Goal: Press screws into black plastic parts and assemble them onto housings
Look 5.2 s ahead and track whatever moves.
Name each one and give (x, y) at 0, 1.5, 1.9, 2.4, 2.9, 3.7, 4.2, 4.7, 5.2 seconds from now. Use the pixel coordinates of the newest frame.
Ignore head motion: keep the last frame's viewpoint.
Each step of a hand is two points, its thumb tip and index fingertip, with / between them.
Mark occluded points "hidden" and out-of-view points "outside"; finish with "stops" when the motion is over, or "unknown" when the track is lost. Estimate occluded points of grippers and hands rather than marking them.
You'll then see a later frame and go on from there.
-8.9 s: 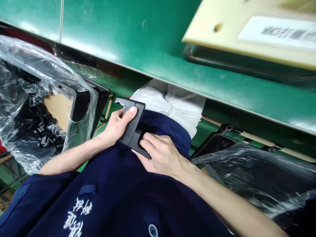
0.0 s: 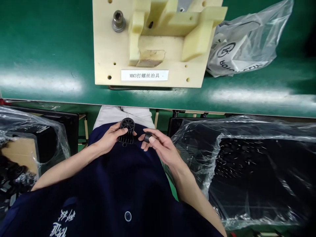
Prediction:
black ribbed plastic clamp bracket: (134, 138) (132, 134) (136, 136) (138, 138) (151, 135) (183, 28) (180, 28) stops
black star knob screw: (127, 126) (130, 137) (133, 139) (133, 141) (142, 143) (155, 39) (152, 40) stops
left hand: (131, 127)/(131, 127) (126, 135)/(130, 125) (129, 141)/(133, 121) (129, 144)/(130, 121) (139, 143)/(139, 123) (121, 101)/(115, 61) (136, 117)/(155, 97) (135, 117)/(154, 99) (159, 113)/(162, 103)
right hand: (147, 137)/(142, 129) (126, 139)/(137, 137) (133, 144)/(132, 132) (134, 145)/(138, 132) (144, 142)/(150, 127) (181, 45)/(196, 3) (241, 46)/(230, 51) outside (193, 107)/(193, 89)

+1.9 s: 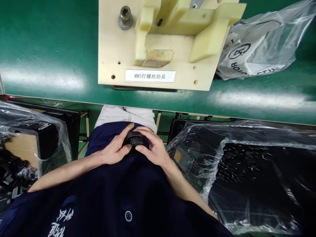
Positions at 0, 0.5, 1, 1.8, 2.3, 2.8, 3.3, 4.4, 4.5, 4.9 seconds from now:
black ribbed plastic clamp bracket: (137, 138) (140, 141) (153, 139) (196, 26) stops
black star knob screw: (135, 141) (135, 143) (144, 146) (163, 39) (160, 39) stops
small silver metal fastener: hidden hidden hidden hidden hidden hidden (192, 117) (145, 116) (143, 120) (142, 121)
left hand: (131, 143)/(135, 123) (130, 145)/(132, 123) (140, 146)/(142, 126) (124, 103)/(121, 63) (139, 120)/(161, 102) (138, 120)/(160, 104) (163, 118)/(167, 107) (138, 119)/(153, 107) (139, 119)/(147, 102) (141, 116)/(136, 97)
right hand: (134, 146)/(133, 133) (136, 148)/(140, 134) (146, 145)/(153, 131) (191, 46)/(211, 1) (256, 48)/(243, 53) outside (200, 113)/(202, 94) (152, 120)/(149, 102) (151, 120)/(148, 103) (147, 119)/(143, 118)

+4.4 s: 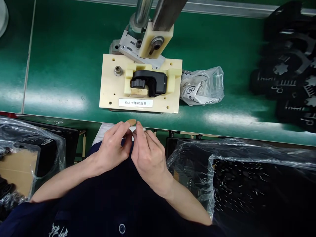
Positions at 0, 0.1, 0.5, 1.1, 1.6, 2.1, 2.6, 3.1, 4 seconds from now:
small silver metal fastener: (133, 130) (131, 133) (130, 134) (131, 137) (147, 111) (142, 59) (145, 59) (145, 59) hidden
left hand: (128, 133)/(137, 124) (129, 133)/(133, 120) (129, 130)/(126, 117) (129, 136)/(130, 124) (132, 112)/(128, 97) (152, 62)/(139, 19) (152, 56)/(137, 8) (149, 58)/(138, 1) (146, 56)/outside
right hand: (137, 133)/(135, 120) (137, 133)/(134, 121) (134, 133)/(131, 132) (134, 137)/(132, 141) (149, 108)/(144, 111) (146, 58)/(140, 63) (151, 54)/(142, 63) (150, 55)/(143, 63) (134, 139)/(133, 138)

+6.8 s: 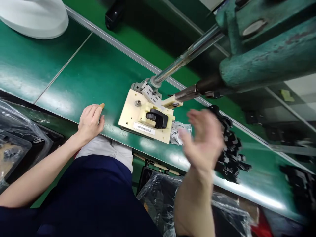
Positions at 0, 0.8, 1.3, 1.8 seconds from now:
black ribbed plastic clamp bracket: (159, 118) (151, 149) (158, 157) (149, 158)
black star knob screw: (151, 117) (143, 146) (150, 155) (141, 158)
left hand: (103, 115)/(106, 106) (139, 152)/(138, 132) (129, 158)/(136, 134) (131, 156)/(140, 132)
right hand: (165, 127)/(174, 111) (142, 155)/(167, 146) (147, 157)/(183, 160) (145, 161)/(157, 163)

